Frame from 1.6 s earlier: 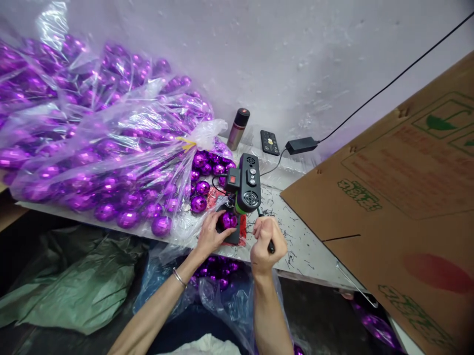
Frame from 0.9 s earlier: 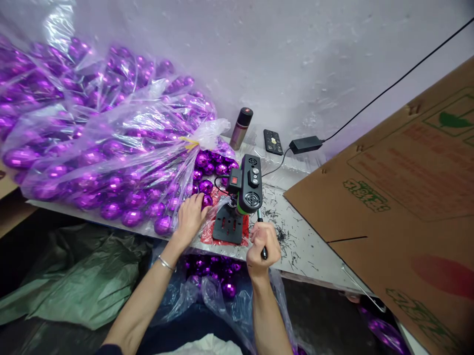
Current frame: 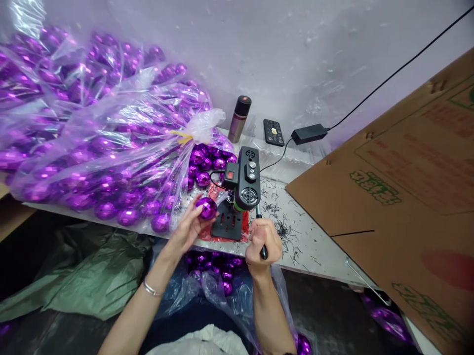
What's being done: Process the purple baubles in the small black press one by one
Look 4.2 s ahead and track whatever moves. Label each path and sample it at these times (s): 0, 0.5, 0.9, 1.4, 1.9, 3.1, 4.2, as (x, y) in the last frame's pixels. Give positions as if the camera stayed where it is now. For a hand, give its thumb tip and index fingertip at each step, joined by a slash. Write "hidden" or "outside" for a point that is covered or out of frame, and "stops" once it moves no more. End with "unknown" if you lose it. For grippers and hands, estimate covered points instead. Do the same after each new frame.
shiny purple bauble: (207, 208) (225, 216) (231, 217) (230, 214) (231, 215) (227, 266) hidden
shiny purple bauble: (204, 180) (204, 180) (204, 180) (204, 180) (204, 180) (204, 180) (222, 211)
left hand: (203, 205)/(205, 199) (229, 222)/(218, 209) (233, 224)/(226, 209) (234, 221)/(229, 206) (234, 222)/(229, 207) (218, 233)/(216, 211) (225, 217)/(219, 205)
right hand: (257, 228)/(248, 242) (258, 226)/(249, 238) (257, 227)/(248, 239) (257, 229)/(248, 242) (253, 239)/(243, 244) (258, 230)/(247, 244) (262, 223)/(251, 237)

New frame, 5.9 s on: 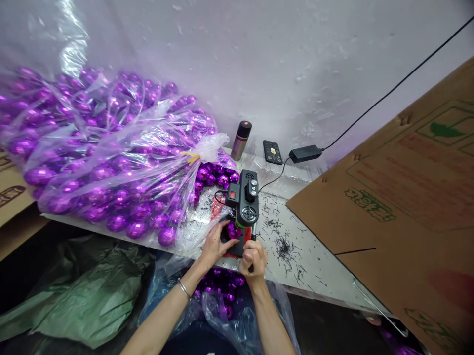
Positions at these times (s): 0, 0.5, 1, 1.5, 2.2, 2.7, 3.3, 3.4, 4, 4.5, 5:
black press lever handle: (251, 263) (264, 263) (261, 263) (264, 262) (265, 262) (264, 263) (257, 265) (257, 264) (256, 264) (264, 262) (263, 262)
shiny purple bauble: (233, 231) (229, 255) hidden hidden hidden hidden hidden hidden hidden hidden hidden
shiny purple bauble: hidden hidden (200, 171) (207, 208) (227, 225) (235, 230) (234, 230) (234, 230) (235, 229) (234, 268) hidden
left hand: (236, 237)/(229, 222) (233, 275)/(222, 234) (208, 167)/(197, 166) (202, 200)/(205, 198) (232, 229)/(224, 217) (237, 236)/(232, 221) (238, 238)/(231, 221) (238, 238)/(231, 221) (238, 237)/(232, 220) (218, 248)/(220, 225) (216, 188)/(215, 179)
right hand: (252, 253)/(244, 258) (259, 242)/(251, 257) (257, 244)/(250, 258) (258, 243)/(250, 257) (260, 243)/(251, 257) (258, 244)/(249, 256) (255, 252)/(245, 257) (255, 253)/(245, 257) (256, 253)/(246, 259) (259, 242)/(250, 255) (259, 243)/(250, 256)

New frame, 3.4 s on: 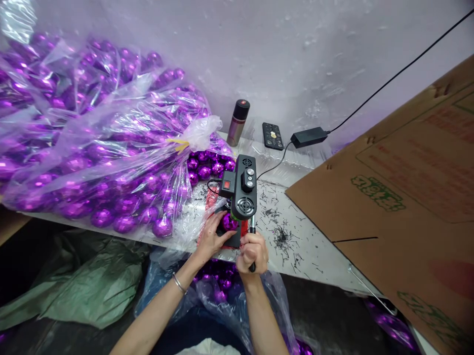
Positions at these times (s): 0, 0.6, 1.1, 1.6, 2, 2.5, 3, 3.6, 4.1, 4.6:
black press lever handle: (253, 261) (251, 261) (260, 260) (259, 260) (269, 256) (267, 259) (266, 260) (253, 262) (252, 262) (261, 260)
shiny purple bauble: (230, 222) (231, 221) (230, 261) hidden hidden hidden hidden hidden hidden hidden
shiny purple bauble: hidden hidden hidden (202, 169) (202, 212) (227, 219) (230, 221) stops
left hand: (234, 230)/(227, 213) (234, 229)/(228, 212) (213, 242)/(214, 219) (210, 178)/(209, 169) (200, 208)/(199, 203) (229, 227)/(223, 212) (233, 230)/(228, 212) stops
right hand: (251, 250)/(240, 253) (252, 250)/(241, 255) (255, 239)/(245, 253) (255, 240)/(245, 254) (261, 232)/(251, 250) (260, 236)/(249, 252) (258, 238)/(248, 253) (250, 249)/(240, 254) (251, 252)/(241, 254) (257, 240)/(246, 251)

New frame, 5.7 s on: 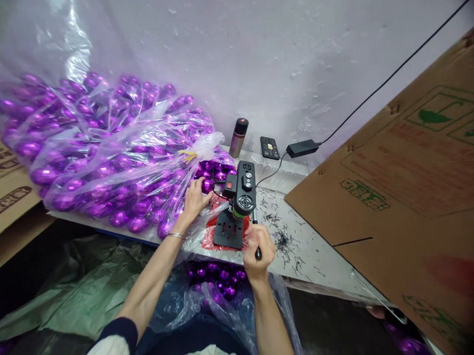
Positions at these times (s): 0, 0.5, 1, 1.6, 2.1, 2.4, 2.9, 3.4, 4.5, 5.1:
shiny purple bauble: (207, 185) (212, 223) (229, 221) (233, 223) (232, 222) (232, 221) (231, 224) (225, 282) hidden hidden
shiny purple bauble: hidden hidden hidden hidden hidden hidden hidden hidden (206, 187) (225, 220)
left hand: (211, 192)/(205, 179) (217, 226)/(209, 213) (232, 229)/(227, 213) (236, 232)/(232, 216) (237, 233)/(233, 217) (238, 233)/(233, 217) (237, 232)/(232, 215) (212, 206)/(212, 195) (211, 184)/(206, 181) (230, 225)/(224, 213)
right hand: (254, 233)/(245, 245) (255, 231)/(248, 244) (256, 232)/(246, 244) (254, 236)/(245, 246) (251, 245)/(242, 250) (253, 244)/(243, 250) (256, 236)/(247, 247) (254, 237)/(245, 249) (257, 230)/(247, 244) (259, 226)/(250, 240)

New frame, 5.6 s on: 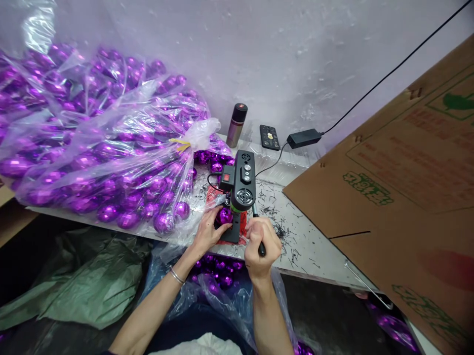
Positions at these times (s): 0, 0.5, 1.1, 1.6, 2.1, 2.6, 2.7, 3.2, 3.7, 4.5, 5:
black press lever handle: (261, 247) (261, 248) (250, 252) (249, 251) (260, 248) (257, 249) (256, 250) (255, 249) (260, 248) (267, 242) (265, 246)
shiny purple bauble: (225, 215) (229, 216) (228, 217) (228, 217) (227, 219) (216, 272) hidden hidden hidden hidden hidden
shiny purple bauble: hidden hidden hidden hidden hidden (194, 174) (193, 173) (199, 170) (217, 210) (217, 214) (227, 215)
left hand: (229, 222)/(224, 207) (231, 225)/(227, 208) (233, 226)/(228, 209) (233, 226)/(228, 209) (234, 226)/(228, 208) (206, 196)/(204, 185) (200, 179)/(196, 170) (207, 173)/(197, 163) (213, 207)/(214, 200) (221, 218)/(217, 205) (232, 224)/(227, 207)
right hand: (256, 226)/(246, 239) (255, 228)/(244, 239) (249, 239)/(239, 244) (249, 241)/(239, 244) (257, 230)/(245, 242) (253, 232)/(243, 245) (252, 232)/(242, 245) (251, 232)/(242, 245) (255, 227)/(246, 241) (259, 221)/(249, 236) (258, 223)/(248, 236)

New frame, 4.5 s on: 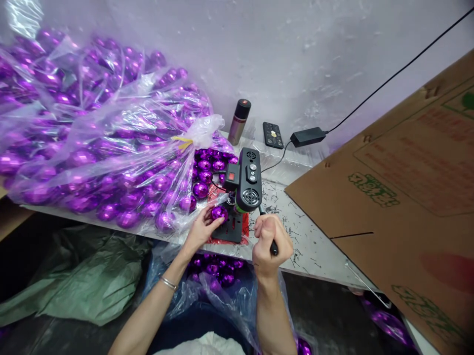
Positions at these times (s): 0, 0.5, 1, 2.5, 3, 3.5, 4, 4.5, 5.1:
black press lever handle: (273, 246) (270, 249) (269, 249) (254, 254) (270, 248) (262, 251) (263, 251) (271, 247) (271, 248)
shiny purple bauble: (218, 214) (230, 215) (227, 214) (231, 216) (229, 222) (209, 287) hidden hidden hidden
shiny purple bauble: (201, 190) (201, 190) (201, 190) (201, 190) (201, 190) (201, 191) (208, 202) (216, 215) (227, 215)
left hand: (223, 218)/(218, 204) (233, 224)/(228, 207) (231, 221)/(225, 204) (234, 225)/(230, 209) (232, 230)/(229, 213) (202, 188)/(201, 184) unknown
right hand: (265, 223)/(254, 238) (264, 226)/(253, 238) (263, 226)/(253, 240) (255, 243)/(242, 246) (263, 228)/(253, 242) (257, 231)/(247, 245) (258, 231)/(248, 245) (263, 225)/(254, 241) (264, 225)/(254, 241)

